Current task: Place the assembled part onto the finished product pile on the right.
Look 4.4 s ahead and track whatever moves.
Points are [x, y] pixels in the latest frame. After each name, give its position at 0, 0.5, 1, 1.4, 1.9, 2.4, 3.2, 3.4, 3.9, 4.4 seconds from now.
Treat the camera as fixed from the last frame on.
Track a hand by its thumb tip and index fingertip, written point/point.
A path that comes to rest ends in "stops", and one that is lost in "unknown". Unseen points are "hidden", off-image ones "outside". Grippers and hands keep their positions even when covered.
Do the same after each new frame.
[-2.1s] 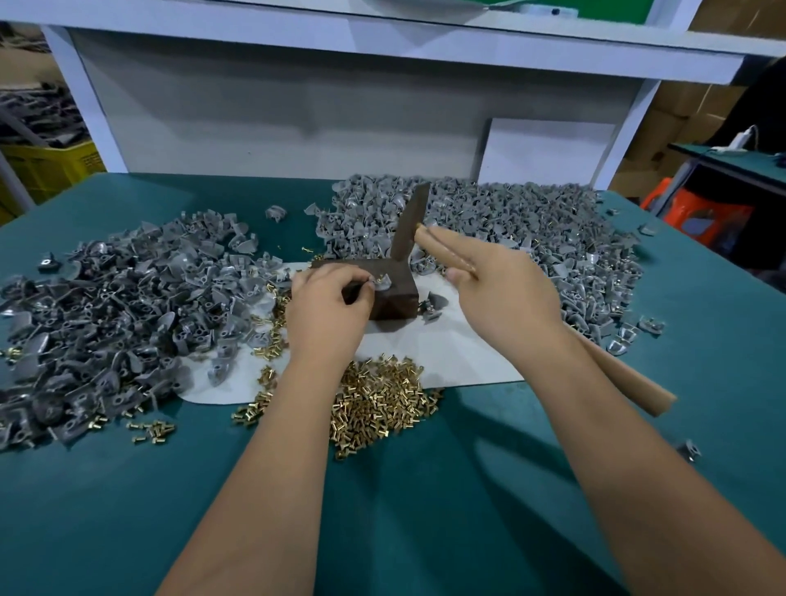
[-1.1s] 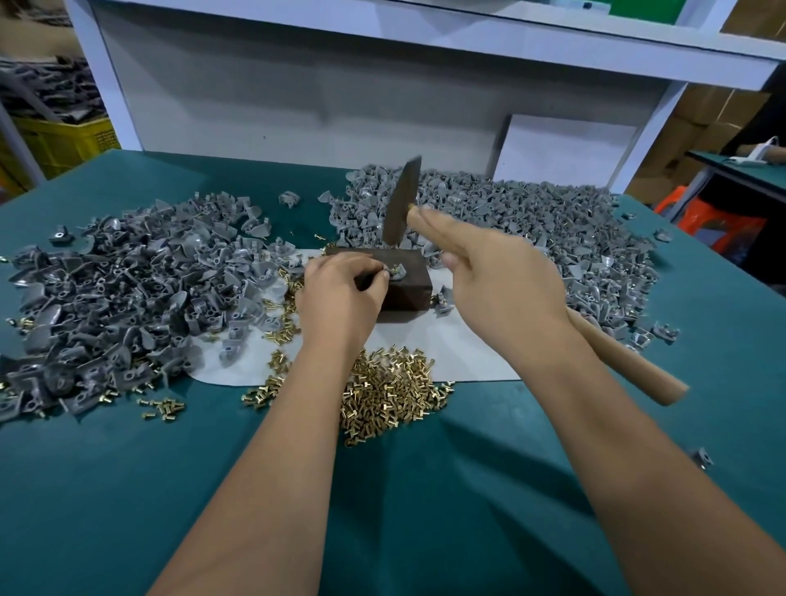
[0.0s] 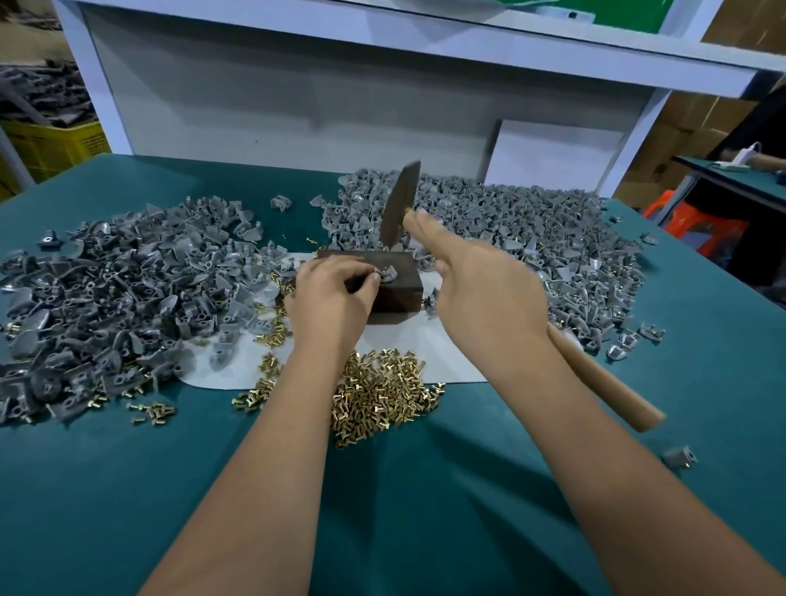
hammer with wooden handle: [504, 292] [505, 293] [516, 330] [514, 337] [514, 337] [514, 337] [514, 337] [515, 327] [505, 307] [513, 283]
left hand: [373, 269]/[374, 266] [367, 267]/[372, 266] [372, 270]/[377, 270] [376, 271]/[373, 270] [375, 271]/[379, 277] [375, 270]/[377, 283] [378, 266]/[381, 269] stops
right hand: [445, 266]/[413, 204] [480, 260]/[467, 214] [466, 286]/[470, 285] [378, 251]/[378, 266] [384, 258]/[385, 270] [387, 259]/[387, 272] [472, 307]/[487, 302] [470, 298]/[483, 289] [445, 271]/[411, 212] [450, 261]/[423, 194]

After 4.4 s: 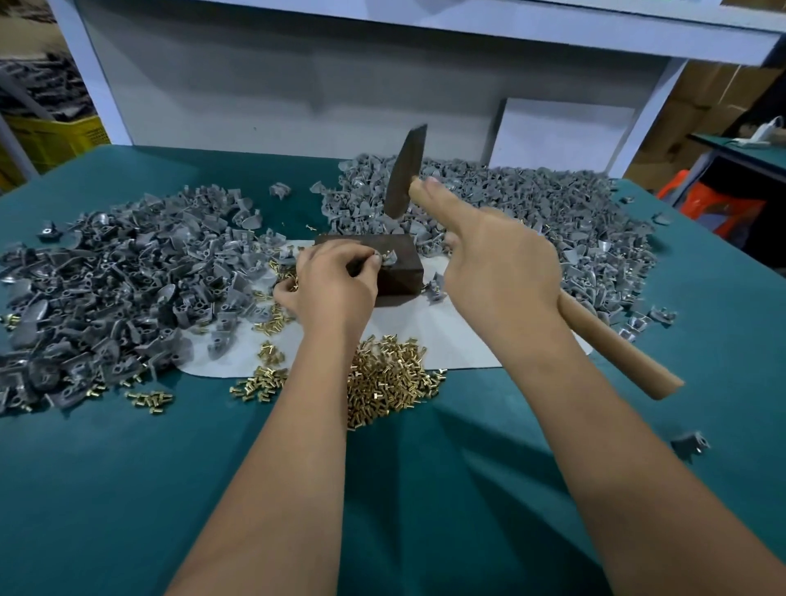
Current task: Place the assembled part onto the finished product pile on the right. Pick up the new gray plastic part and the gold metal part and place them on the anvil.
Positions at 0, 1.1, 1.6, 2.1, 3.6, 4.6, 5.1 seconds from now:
hammer with wooden handle: [513, 263] [511, 320] [514, 327] stops
small gray plastic part: hidden hidden hidden hidden [325, 248] [368, 251] [375, 250]
left hand: [373, 250]/[377, 256] [372, 249]/[379, 255] [369, 248]/[378, 249] [363, 243]/[382, 247] [333, 251]/[349, 225] [368, 251]/[365, 244] [376, 255]/[362, 248]
right hand: [450, 244]/[420, 173] [470, 280]/[470, 275] [383, 254]/[387, 253] [419, 252]/[428, 218] [385, 258]/[378, 248] [391, 249]/[384, 244] [390, 240]/[381, 238]

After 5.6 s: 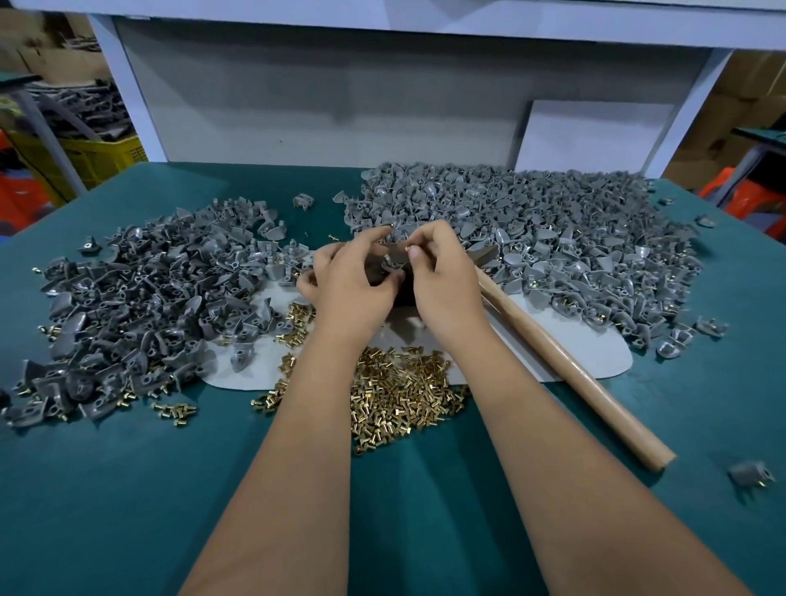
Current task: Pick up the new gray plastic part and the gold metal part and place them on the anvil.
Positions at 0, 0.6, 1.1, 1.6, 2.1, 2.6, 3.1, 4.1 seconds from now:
left hand: [395, 265]/[388, 221] [394, 260]/[394, 263] stops
right hand: [414, 250]/[408, 247] [406, 260]/[399, 262] [405, 258]/[401, 260] [405, 261]/[401, 260] [401, 256]/[398, 263] [403, 259]/[396, 265] [402, 250]/[395, 254] [429, 232]/[405, 249]

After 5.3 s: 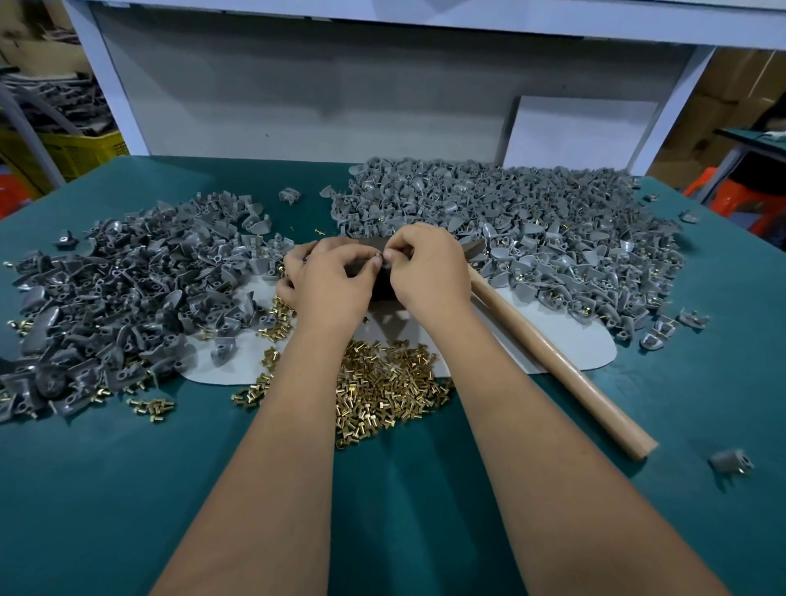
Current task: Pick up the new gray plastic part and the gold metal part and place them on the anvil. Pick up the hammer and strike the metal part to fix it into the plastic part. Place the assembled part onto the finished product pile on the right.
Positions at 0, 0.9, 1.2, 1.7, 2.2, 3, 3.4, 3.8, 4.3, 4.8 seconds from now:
hammer with wooden handle: [529, 332] [529, 332] [529, 332] [524, 330] [517, 274] [507, 274] [507, 273] [517, 283] [531, 317] [537, 334]
right hand: [387, 249]/[382, 257] [386, 248]/[383, 256] [390, 251]/[382, 258] [474, 299]/[492, 287] [473, 247]/[471, 209] [450, 248]/[411, 181] [448, 248]/[405, 181] [454, 261]/[414, 202] [500, 287]/[501, 287] [396, 232]/[391, 241]

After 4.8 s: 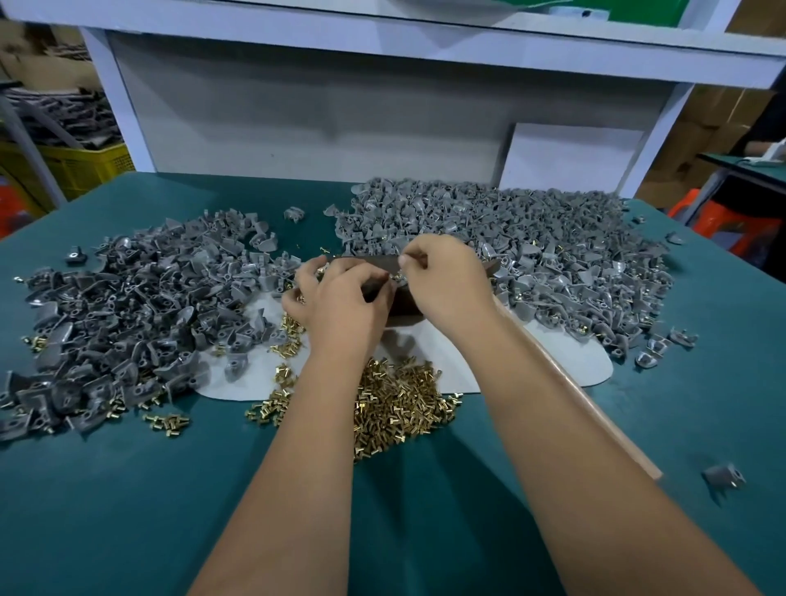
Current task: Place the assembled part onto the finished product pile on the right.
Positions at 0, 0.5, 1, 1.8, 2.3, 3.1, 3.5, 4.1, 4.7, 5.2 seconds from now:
hammer with wooden handle: [540, 350] [540, 350] [540, 350] [532, 344] [530, 271] [520, 299] [534, 322] [534, 350] [534, 350] [530, 344]
right hand: [404, 253]/[399, 262] [401, 260]/[404, 272] [405, 267]/[404, 265] [502, 318]/[512, 314] [475, 240]/[455, 181] [456, 270]/[416, 216] [500, 287]/[494, 252] [392, 254]/[396, 275] [398, 254]/[403, 261] [467, 269]/[477, 269]

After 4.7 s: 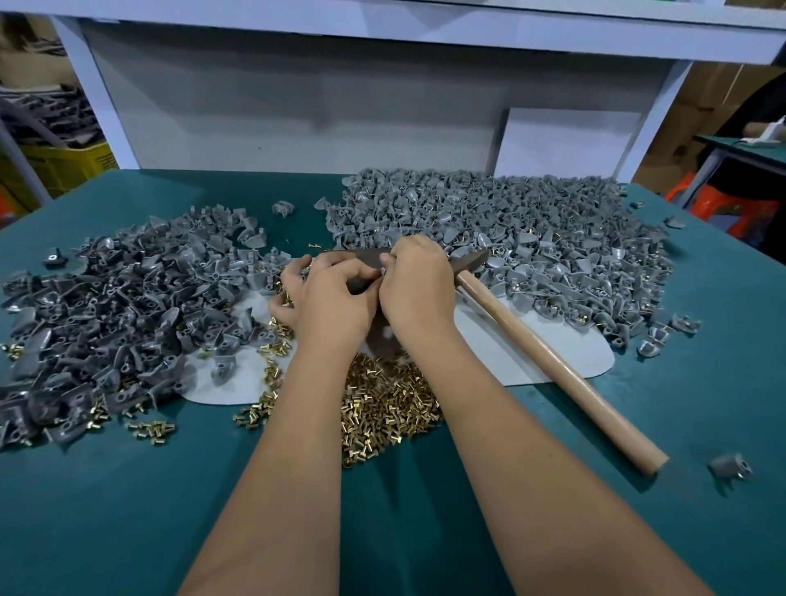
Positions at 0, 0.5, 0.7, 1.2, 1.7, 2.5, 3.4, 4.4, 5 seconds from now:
hammer with wooden handle: [531, 343] [528, 336] [527, 340] [513, 272] [507, 283] [510, 279] [530, 338] stops
small gray plastic part: [382, 272] [392, 271] [392, 271] [394, 271] [394, 271] [393, 271] [388, 275] [328, 241] [276, 217]
heap of gold rivets: [384, 404] [384, 404] [384, 404] [384, 404] [384, 404] [384, 404] [384, 404] [384, 404] [352, 380]
left hand: [385, 272]/[382, 276] [383, 267]/[381, 274] [381, 268]/[381, 275] [383, 265]/[381, 271] [384, 267]/[380, 270] [381, 266]/[383, 274] [384, 271]/[383, 274] [330, 238]/[335, 235] [271, 234]/[276, 228]
right hand: [390, 247]/[395, 254] [462, 260]/[472, 259] [482, 304]/[501, 303] [450, 240]/[419, 180] [453, 260]/[413, 191] [467, 234]/[456, 183] [392, 255]/[386, 267] [430, 299]/[423, 287] [333, 327]/[319, 298]

